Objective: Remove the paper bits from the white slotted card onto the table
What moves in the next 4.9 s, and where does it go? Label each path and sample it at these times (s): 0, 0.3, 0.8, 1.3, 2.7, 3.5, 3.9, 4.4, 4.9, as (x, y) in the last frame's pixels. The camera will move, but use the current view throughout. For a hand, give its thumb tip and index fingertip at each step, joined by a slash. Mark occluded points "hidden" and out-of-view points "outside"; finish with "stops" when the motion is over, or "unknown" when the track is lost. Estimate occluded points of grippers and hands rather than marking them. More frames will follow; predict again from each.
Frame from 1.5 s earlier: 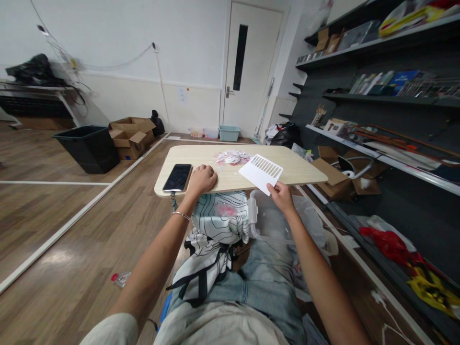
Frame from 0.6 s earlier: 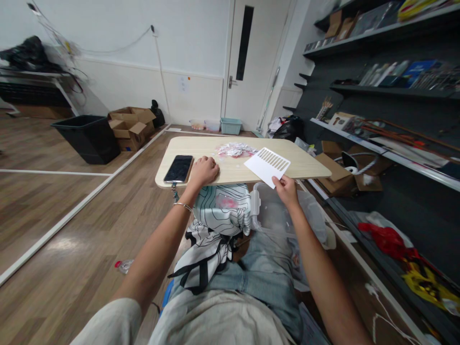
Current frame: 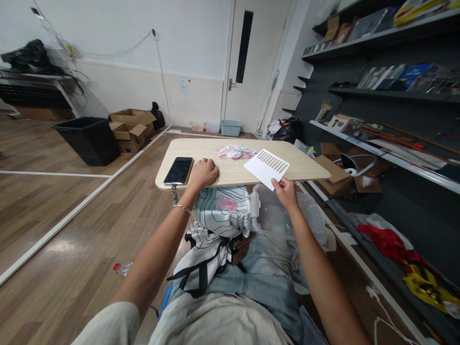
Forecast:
right hand: (271, 179)/(269, 180) (271, 179)/(269, 180) (273, 185)/(274, 195) (271, 180)/(270, 182) (276, 176)/(277, 181) (278, 173)/(279, 178) stops

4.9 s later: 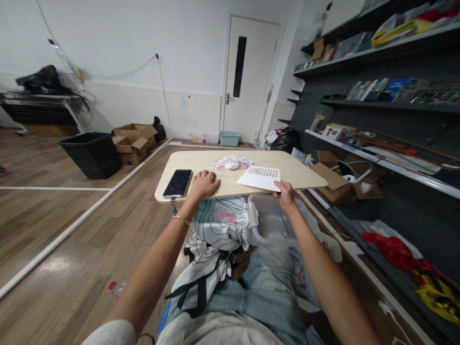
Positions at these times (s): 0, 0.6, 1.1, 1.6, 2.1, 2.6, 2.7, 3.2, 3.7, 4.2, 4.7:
white slotted card: (260, 178) (256, 183) (257, 180) (258, 181) (260, 180) (259, 179) (260, 180) (262, 178) (265, 176) (263, 175) (267, 171)
right hand: (274, 181)/(275, 186) (263, 194)/(267, 199) (266, 190)/(267, 195) (269, 188)/(270, 193) (273, 184)/(274, 190) (271, 184)/(271, 189) (273, 185)/(273, 190) (275, 181)/(277, 185) (279, 179)/(282, 184) (277, 177)/(279, 180) (279, 175)/(280, 179)

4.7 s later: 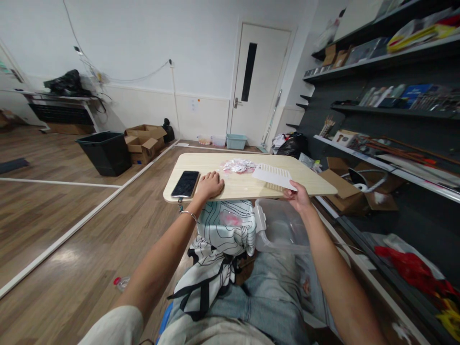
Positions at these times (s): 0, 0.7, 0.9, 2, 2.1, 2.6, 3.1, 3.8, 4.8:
white slotted card: (274, 176) (271, 174) (268, 178) (280, 178) (279, 178) (279, 180) (280, 181) (287, 183) (273, 178)
right hand: (287, 181)/(288, 184) (284, 178)/(286, 180) (282, 178)/(285, 180) (295, 179)/(298, 184) (291, 180)/(294, 183) (292, 181)/(294, 184) (292, 184)/(295, 190) (300, 186)/(302, 190) (282, 185)/(281, 180)

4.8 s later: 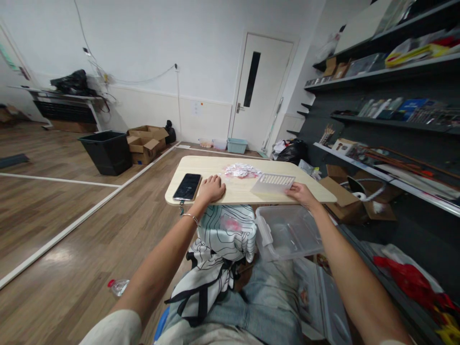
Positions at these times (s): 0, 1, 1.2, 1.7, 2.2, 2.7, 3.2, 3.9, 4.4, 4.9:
white slotted card: (274, 184) (264, 175) (265, 177) (266, 175) (289, 179) (295, 215) (290, 217) (285, 207) (295, 205) (302, 192)
right hand: (283, 191)/(282, 186) (272, 180)/(275, 176) (271, 180)/(273, 177) (273, 177)/(276, 176) (296, 185)/(296, 184) (300, 228)/(295, 228) (296, 227)/(293, 228) (290, 218)/(289, 218) (299, 214)/(298, 212) (313, 202)/(309, 200)

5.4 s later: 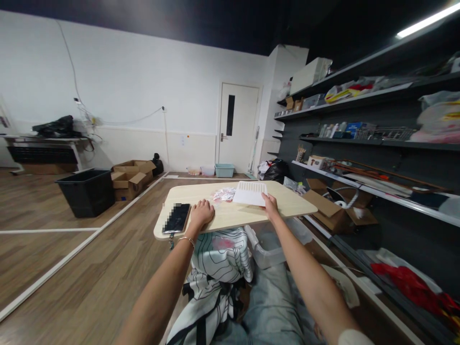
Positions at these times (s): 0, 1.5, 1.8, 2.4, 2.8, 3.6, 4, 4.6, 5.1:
white slotted card: (251, 194) (248, 198) (248, 199) (244, 201) (244, 202) (244, 205) (245, 205) (245, 201) (244, 200)
right hand: (260, 191)/(259, 192) (258, 197)/(258, 196) stops

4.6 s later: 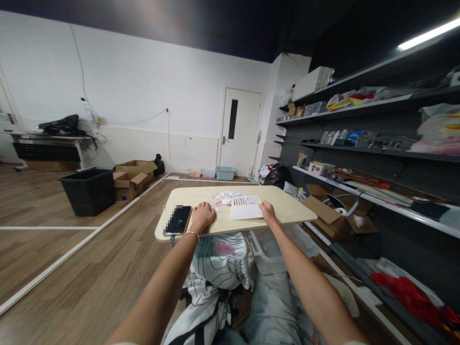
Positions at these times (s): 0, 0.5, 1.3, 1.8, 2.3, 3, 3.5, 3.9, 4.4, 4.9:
white slotted card: (247, 207) (245, 205) (242, 203) (241, 207) (239, 210) (239, 208) (237, 206) (238, 205) (238, 204) (235, 209)
right hand: (260, 205)/(260, 207) (258, 206)/(258, 205) (254, 208)/(253, 203) (254, 210)/(250, 205) (251, 212)/(249, 206) (251, 212)/(250, 205) (248, 212)/(250, 208) (249, 210)/(252, 209) (249, 209)/(252, 210) (247, 213)/(250, 216)

